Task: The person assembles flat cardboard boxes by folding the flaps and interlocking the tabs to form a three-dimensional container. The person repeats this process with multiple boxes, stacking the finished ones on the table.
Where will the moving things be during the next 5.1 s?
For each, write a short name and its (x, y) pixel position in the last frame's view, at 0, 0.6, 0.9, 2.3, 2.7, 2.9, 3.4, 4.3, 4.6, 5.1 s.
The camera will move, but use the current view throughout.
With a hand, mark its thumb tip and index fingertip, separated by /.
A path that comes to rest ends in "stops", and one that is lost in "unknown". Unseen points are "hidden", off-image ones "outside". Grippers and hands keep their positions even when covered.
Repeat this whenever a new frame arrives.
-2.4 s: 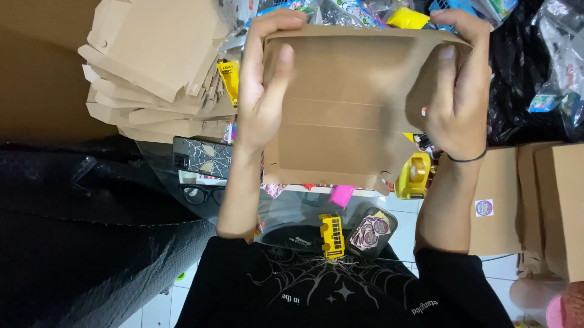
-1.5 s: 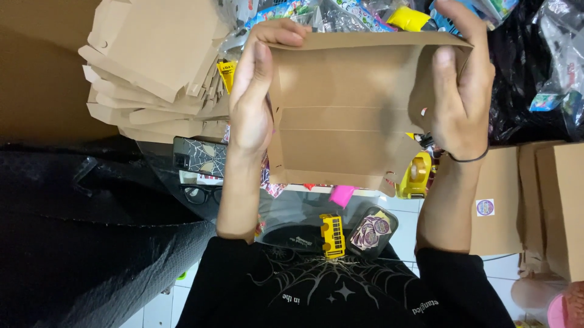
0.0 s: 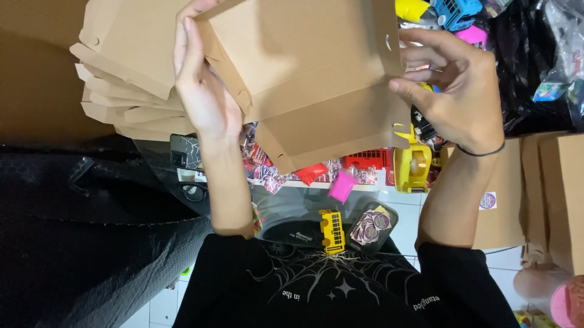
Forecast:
brown cardboard box with hinged lid: (315, 77) (315, 74) (317, 71) (299, 75) (293, 71) (293, 68) (304, 72) (303, 70) (304, 70) (311, 69)
left hand: (188, 22)/(214, 8) (179, 25)/(202, 7) (184, 36)/(209, 16) (374, 84)/(370, 73) (378, 83)/(370, 74) (379, 79)/(364, 67) (358, 78)/(357, 75) (371, 82)/(356, 74) (368, 81)/(366, 78) (367, 86)/(366, 76)
right hand: (388, 82)/(402, 37) (381, 76)/(393, 66) (384, 57)/(429, 43) (374, 77)/(384, 58) (382, 71)/(385, 57) (388, 61)/(394, 50) (384, 63)/(383, 60) (380, 67)/(377, 67) (377, 69)/(377, 68) (382, 65)/(378, 72)

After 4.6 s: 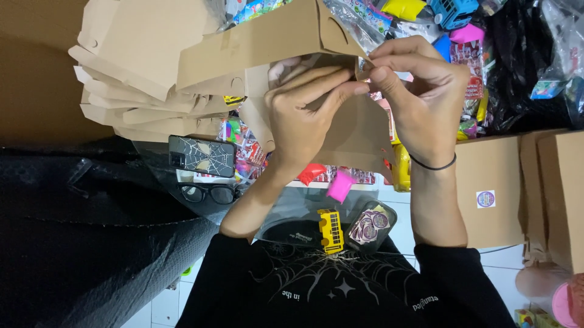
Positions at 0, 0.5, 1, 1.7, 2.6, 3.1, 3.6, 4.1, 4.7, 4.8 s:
left hand: (361, 78)/(359, 75) (360, 84)/(358, 73) (359, 84)/(355, 72) (358, 86)/(354, 84) (357, 83)/(359, 92) (350, 82)/(352, 95) (354, 89)/(353, 103) (360, 85)/(353, 102) (370, 94)/(367, 85) (362, 100)/(371, 78)
right hand: (370, 67)/(370, 66) (374, 62)/(371, 70) (364, 77)/(367, 69) (359, 90)/(364, 76) (353, 93)/(364, 50) (359, 85)/(356, 53) (358, 87)/(357, 55) (363, 77)/(363, 53) (355, 93)/(376, 29) (354, 85)/(372, 25)

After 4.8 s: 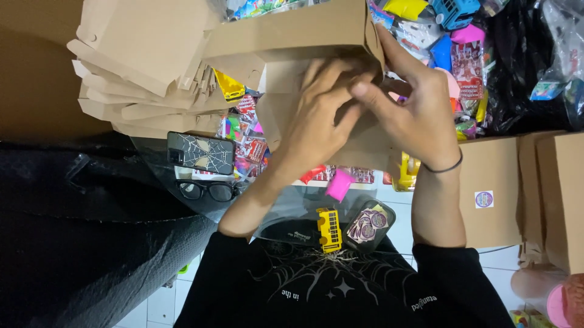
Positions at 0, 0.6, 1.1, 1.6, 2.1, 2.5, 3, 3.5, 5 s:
brown cardboard box with hinged lid: (306, 71) (347, 66) (350, 61) (358, 70) (398, 71) (390, 74) (397, 70) (397, 66) (411, 66)
left hand: (364, 99)/(373, 77) (250, 71)/(226, 72) (273, 39)/(282, 13) (298, 60)/(292, 22) (336, 82)/(342, 44) (328, 84)/(355, 59) (347, 88)/(363, 74) (348, 81)/(347, 66) (337, 68)/(341, 50)
right hand: (357, 83)/(376, 24) (443, 20)/(454, 60) (425, 28)/(436, 55) (376, 86)/(371, 69) (367, 64)/(370, 70) (405, 56)/(392, 59) (403, 63)/(390, 72) (359, 75)/(387, 52) (359, 69)/(361, 74)

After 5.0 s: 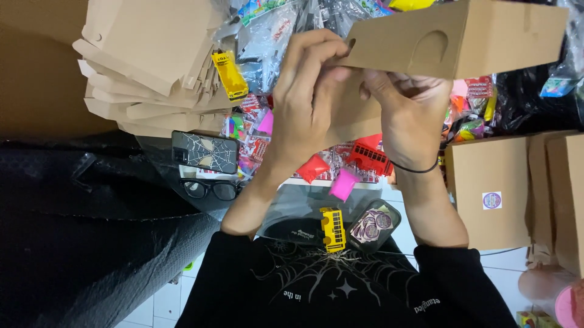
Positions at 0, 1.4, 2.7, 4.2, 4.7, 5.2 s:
brown cardboard box with hinged lid: (415, 64) (406, 64) (420, 71) (419, 70) (335, 50) (348, 50)
left hand: (339, 66)/(344, 48) (332, 64)/(341, 60) (349, 77)/(353, 32) (342, 75)/(336, 38) (249, 29)/(262, 33) (271, 28)/(276, 57)
right hand: (362, 67)/(364, 72) (351, 74)/(369, 54) (380, 69)/(381, 59) (372, 67)/(378, 99) (463, 30)/(458, 29) (438, 20)/(437, 51)

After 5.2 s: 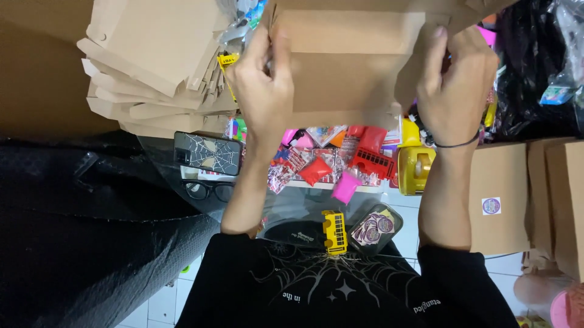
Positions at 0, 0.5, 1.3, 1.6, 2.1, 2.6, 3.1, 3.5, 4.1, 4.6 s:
brown cardboard box with hinged lid: (356, 56) (359, 63) (360, 66) (362, 67) (364, 65) (365, 63) (370, 63) (360, 65) (356, 72) (360, 73)
left hand: (282, 34)/(285, 62) (280, 35)/(286, 45) (279, 33)/(283, 71) (288, 34)/(294, 59) (285, 40)/(282, 2) (283, 43)/(276, 3) (308, 49)/(290, 66) (267, 30)/(272, 64) (275, 69)/(272, 67) (297, 81)/(283, 53)
right hand: (443, 30)/(442, 59) (457, 28)/(459, 69) (468, 21)/(468, 80) (469, 20)/(467, 80) (481, 25)/(486, 78) (466, 27)/(461, 53) (482, 18)/(494, 70) (461, 26)/(474, 75) (437, 44)/(442, 75) (448, 39)/(444, 87)

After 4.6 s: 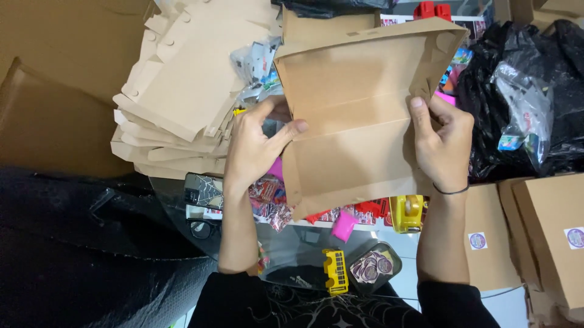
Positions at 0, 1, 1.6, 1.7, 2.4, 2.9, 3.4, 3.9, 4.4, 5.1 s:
brown cardboard box with hinged lid: (356, 120) (362, 181) (367, 184) (362, 184) (333, 171) (335, 165) (341, 158) (331, 161) (338, 155) (333, 159)
left hand: (310, 123)/(298, 104) (229, 126)/(251, 84) (330, 164)/(326, 113) (326, 148)/(335, 119) (283, 116)/(298, 109) (288, 107)/(300, 102) (311, 131)/(331, 125) (389, 143)/(386, 143) (377, 136)/(380, 140) (379, 138)/(372, 137)
right hand: (419, 98)/(421, 132) (349, 119)/(331, 114) (286, 174)/(277, 170) (285, 176)/(276, 174) unknown

